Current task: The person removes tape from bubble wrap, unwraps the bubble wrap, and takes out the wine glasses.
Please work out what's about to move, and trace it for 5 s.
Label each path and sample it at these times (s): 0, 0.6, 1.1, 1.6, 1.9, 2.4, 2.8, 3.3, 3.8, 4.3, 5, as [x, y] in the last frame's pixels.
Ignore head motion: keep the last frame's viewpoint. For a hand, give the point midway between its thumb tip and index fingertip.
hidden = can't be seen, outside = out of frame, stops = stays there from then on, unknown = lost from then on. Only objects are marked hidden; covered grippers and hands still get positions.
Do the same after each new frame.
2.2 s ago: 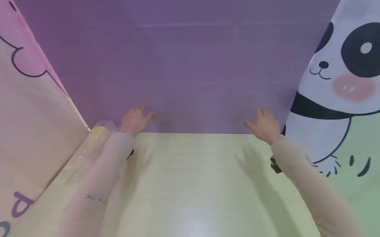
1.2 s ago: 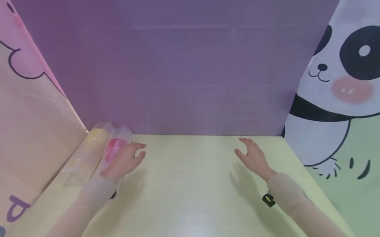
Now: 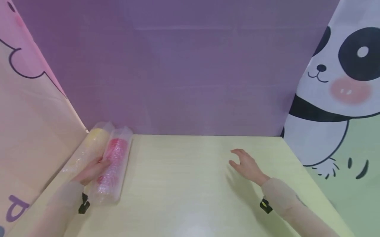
red plastic wine glass: [114, 159] [126, 158] [140, 159] [151, 162] [154, 162] [158, 162] [162, 161] [177, 162] [190, 163] [197, 164] [199, 164]
clear bubble wrap sheet: [113, 166] [127, 166] [141, 168] [152, 171] [155, 171] [159, 170] [162, 169] [179, 170] [192, 172] [199, 172] [200, 172]
left hand: [110, 158] [121, 158] [136, 161] [147, 163] [150, 163] [154, 164] [158, 165] [174, 165] [187, 166] [196, 166] [201, 156]
right hand: [231, 156] [230, 159] [223, 162] [205, 166] [190, 167] [167, 164] [169, 165] [184, 165] [197, 166] [205, 167] [207, 166]

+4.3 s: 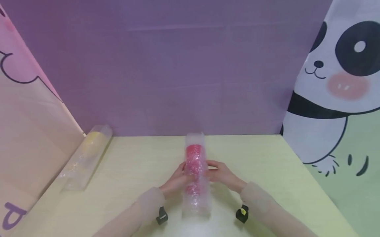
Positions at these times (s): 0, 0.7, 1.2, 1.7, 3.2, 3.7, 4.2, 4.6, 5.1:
left hand: [194, 167] [199, 156] [200, 157] [202, 158] stops
right hand: [204, 167] [206, 166] [205, 166] [198, 159] [203, 161] [204, 161] [204, 160] stops

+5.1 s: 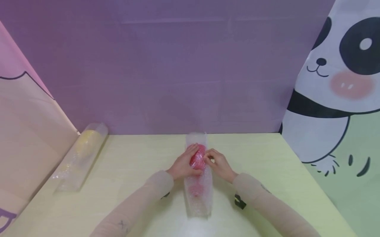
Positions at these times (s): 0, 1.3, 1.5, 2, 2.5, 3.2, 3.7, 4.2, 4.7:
right hand: [205, 158] [201, 160] [202, 160] [203, 158] [204, 156] [204, 155] [206, 156] [205, 154] [207, 150]

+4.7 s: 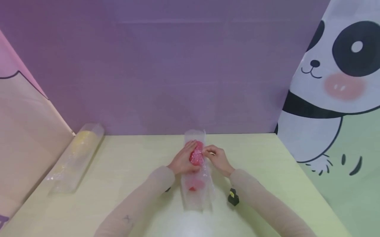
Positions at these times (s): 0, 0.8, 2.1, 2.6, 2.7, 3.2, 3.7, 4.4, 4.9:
red plastic wine glass: [196, 161] [196, 160] [196, 159] [194, 157] [192, 157] [185, 157] [186, 156] [186, 157] [182, 156]
left hand: [200, 154] [200, 153] [200, 152] [196, 150] [194, 150] [183, 150] [195, 169] [197, 180] [178, 172]
right hand: [204, 151] [222, 156] [213, 173] stops

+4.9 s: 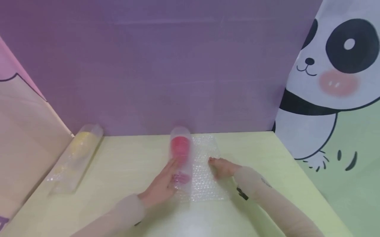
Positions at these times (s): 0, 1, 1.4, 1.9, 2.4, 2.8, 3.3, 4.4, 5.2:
clear bubble wrap sheet: [192, 167] [180, 169] [177, 168] stops
left hand: [177, 172] [140, 175] [131, 179] [127, 180] [145, 180] stops
right hand: [212, 169] [212, 169] [213, 169] [212, 169] [213, 169] [212, 170] [212, 163] [177, 147] [181, 141]

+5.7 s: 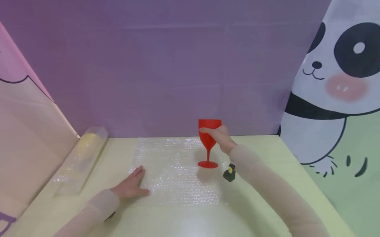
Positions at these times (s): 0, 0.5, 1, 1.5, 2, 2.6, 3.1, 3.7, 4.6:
red plastic wine glass: [209, 140] [246, 132] [273, 132] [278, 137] stops
clear bubble wrap sheet: [179, 170] [179, 170] [179, 170] [179, 170] [179, 170] [179, 170] [179, 170] [184, 170] [187, 168]
right hand: [209, 127] [248, 120] [277, 123] [283, 127] unknown

